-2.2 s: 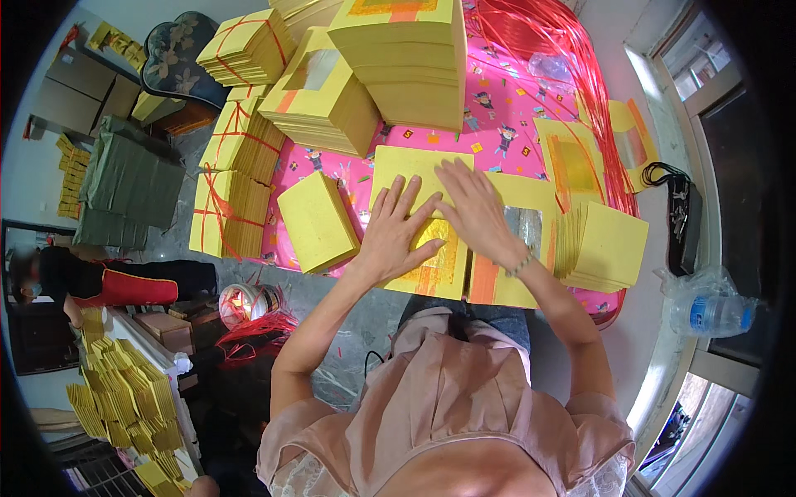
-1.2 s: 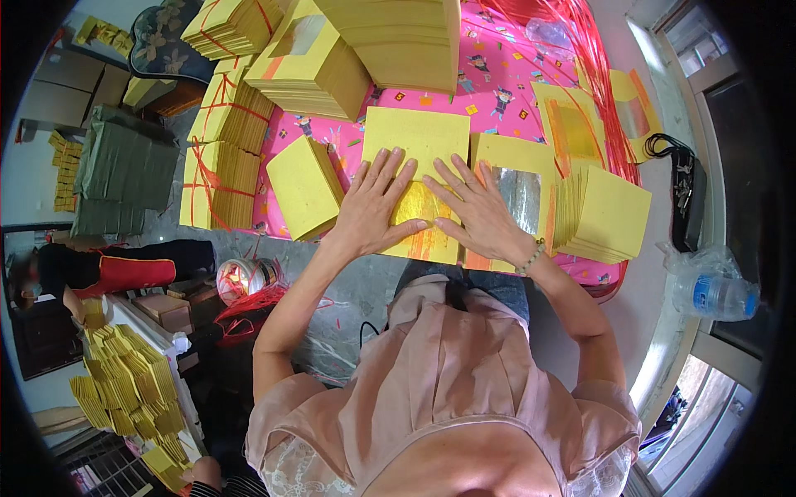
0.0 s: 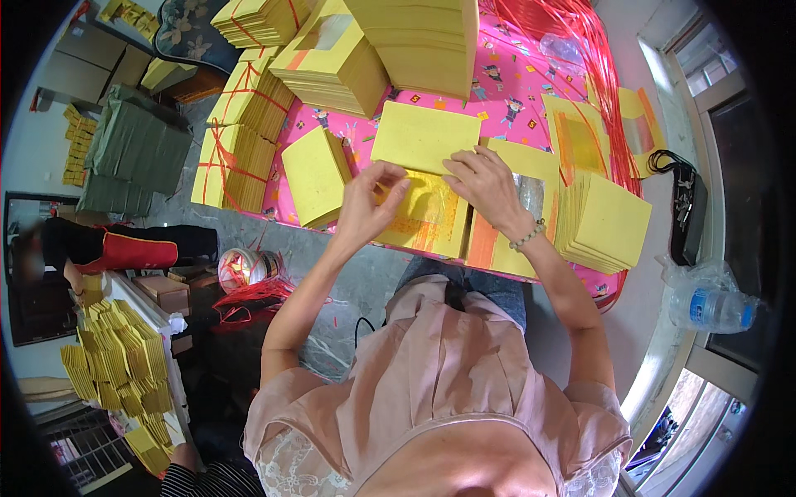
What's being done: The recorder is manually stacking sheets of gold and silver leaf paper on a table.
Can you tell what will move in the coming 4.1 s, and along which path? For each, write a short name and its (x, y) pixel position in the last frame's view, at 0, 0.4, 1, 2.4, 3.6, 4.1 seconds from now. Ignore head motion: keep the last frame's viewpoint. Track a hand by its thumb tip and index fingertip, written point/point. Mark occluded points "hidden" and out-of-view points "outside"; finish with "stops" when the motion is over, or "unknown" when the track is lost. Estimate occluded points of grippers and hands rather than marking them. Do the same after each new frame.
yellow gold-leaf paper sheet: (427, 138) (420, 139) (318, 164) (318, 175) stops
yellow gold-leaf paper sheet: (420, 209) (420, 209) (420, 209) (418, 182) (425, 144) (426, 141)
left hand: (406, 184)/(398, 167) (416, 155)/(413, 149) (289, 171)/(285, 160) (297, 180)/(278, 159) (441, 212)/(447, 168) (450, 203)/(449, 157)
right hand: (451, 180)/(449, 163) (443, 189)/(440, 176) (448, 211)/(439, 198) (439, 255)/(444, 238) (461, 120)/(470, 124) (441, 114)/(446, 111)

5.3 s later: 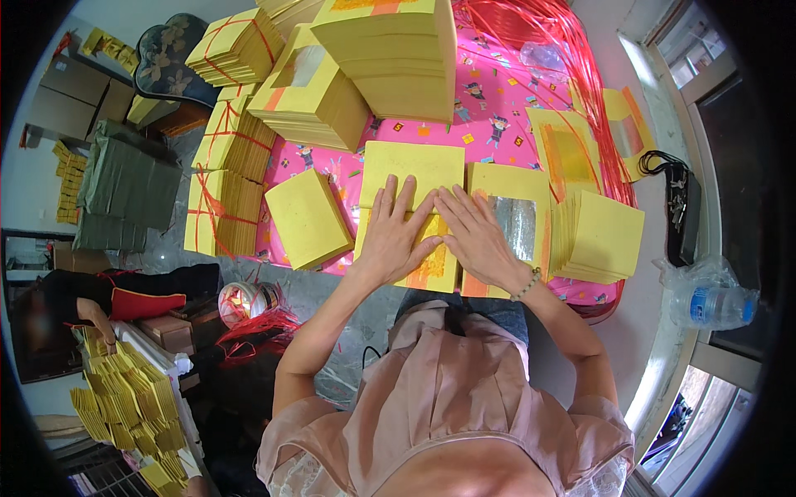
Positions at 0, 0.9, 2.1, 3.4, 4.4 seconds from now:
yellow gold-leaf paper sheet: (413, 173) (414, 174) (400, 174) (310, 212) (311, 216)
left hand: (439, 238)/(433, 192) (418, 250)/(401, 193) (401, 196)/(391, 181) (292, 223)/(282, 212) (307, 227)/(302, 197)
right hand: (445, 239)/(438, 199) (432, 253)/(431, 207) (427, 229)/(422, 215) (444, 242)/(435, 228) (441, 271)/(439, 253)

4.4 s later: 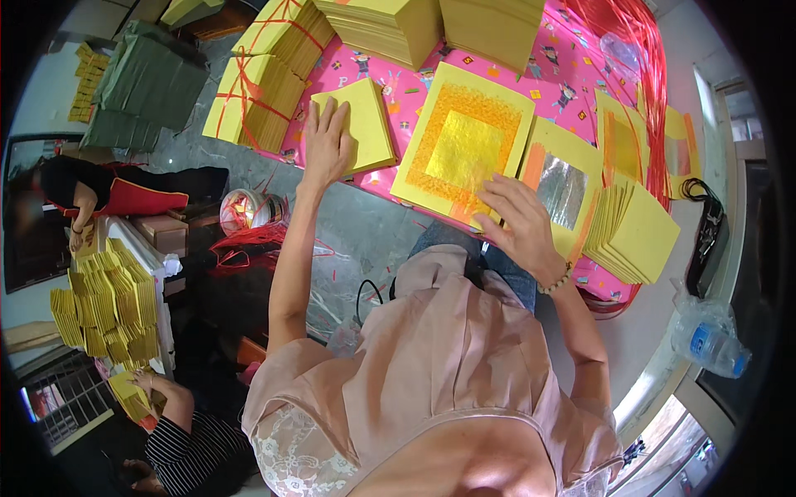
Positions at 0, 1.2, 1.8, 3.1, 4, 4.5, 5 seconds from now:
yellow gold-leaf paper sheet: (465, 147) (470, 149) (471, 142) (473, 111) stops
left hand: (344, 136)/(346, 104) (434, 205)/(441, 174) (442, 202)/(443, 180) (485, 175)/(494, 127) (484, 172)/(492, 129) (485, 172)/(492, 129) (467, 182)/(474, 130)
right hand: (483, 213)/(487, 194) (478, 212)/(479, 209) (479, 213)/(483, 203) (485, 92)/(491, 82) (484, 94)/(491, 79) (489, 187)/(495, 140) (487, 192)/(492, 145)

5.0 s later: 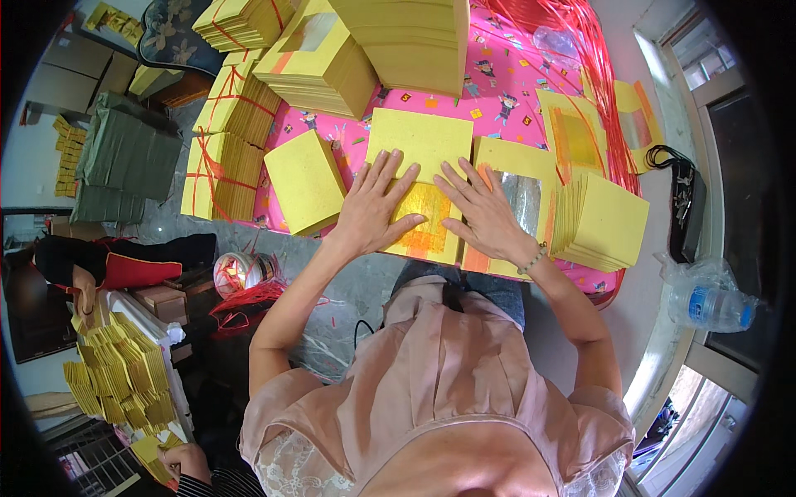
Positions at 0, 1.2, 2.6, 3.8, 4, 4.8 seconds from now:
yellow gold-leaf paper sheet: (420, 144) (415, 144) (315, 144) (308, 177) stops
left hand: (422, 217)/(418, 166) (398, 193)/(388, 168) (290, 165)/(294, 150) (286, 184)/(285, 180) (287, 184)/(285, 179) (292, 187)/(284, 162)
right hand: (443, 222)/(439, 176) (446, 186)/(442, 164) (455, 190)/(448, 169) (456, 203)/(450, 187) (457, 203)/(450, 187) (452, 222)/(447, 205)

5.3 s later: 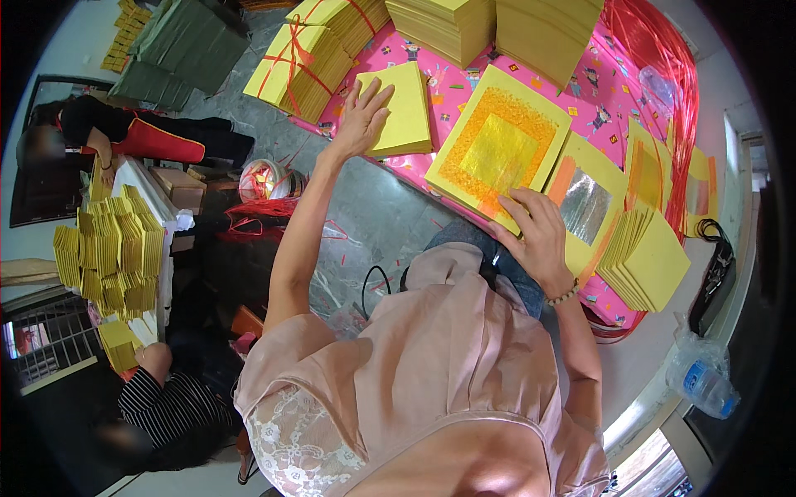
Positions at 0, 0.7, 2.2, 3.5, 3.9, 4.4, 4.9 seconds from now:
yellow gold-leaf paper sheet: (500, 149) (499, 148) (510, 149) (512, 113) stops
left hand: (385, 111)/(390, 89) (380, 96)/(385, 76) (478, 168)/(498, 128) (516, 169)/(533, 129) stops
right hand: (496, 225)/(506, 200) (497, 223)/(506, 206) (528, 173)/(529, 171) (525, 96)/(529, 93) stops

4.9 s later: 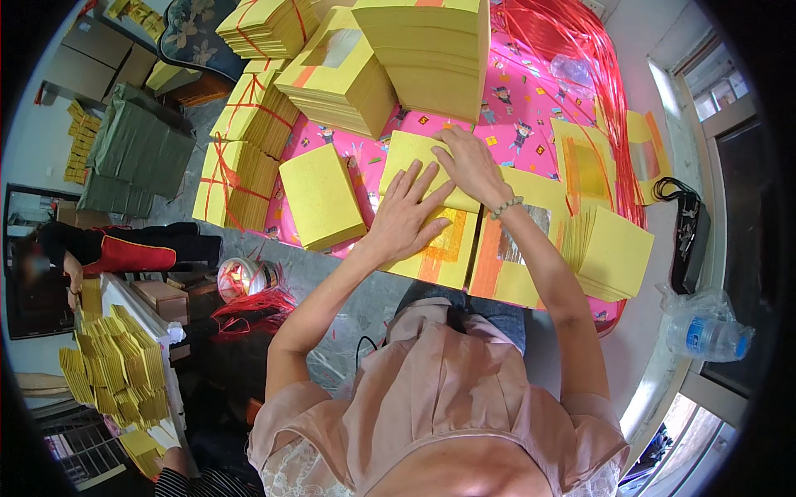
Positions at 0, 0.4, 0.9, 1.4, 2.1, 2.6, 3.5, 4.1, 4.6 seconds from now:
yellow gold-leaf paper sheet: (430, 169) (431, 169) (432, 168) (436, 168) (434, 170) (435, 167) (338, 175) (319, 185) (323, 187)
left hand: (446, 221)/(453, 181) (445, 220)/(451, 183) (443, 223)/(448, 184) (447, 231)/(449, 181) (433, 243)/(425, 188) (416, 218)/(415, 184) (309, 182)/(307, 169) (295, 186)/(287, 179) (300, 190)/(288, 184)
right hand: (435, 148)/(440, 139) (435, 149)/(439, 138) (453, 207)/(454, 177) (445, 247)/(448, 197) (452, 248)/(453, 203) (455, 216)/(454, 188) (449, 232)/(443, 211) (451, 237)/(445, 221) unknown

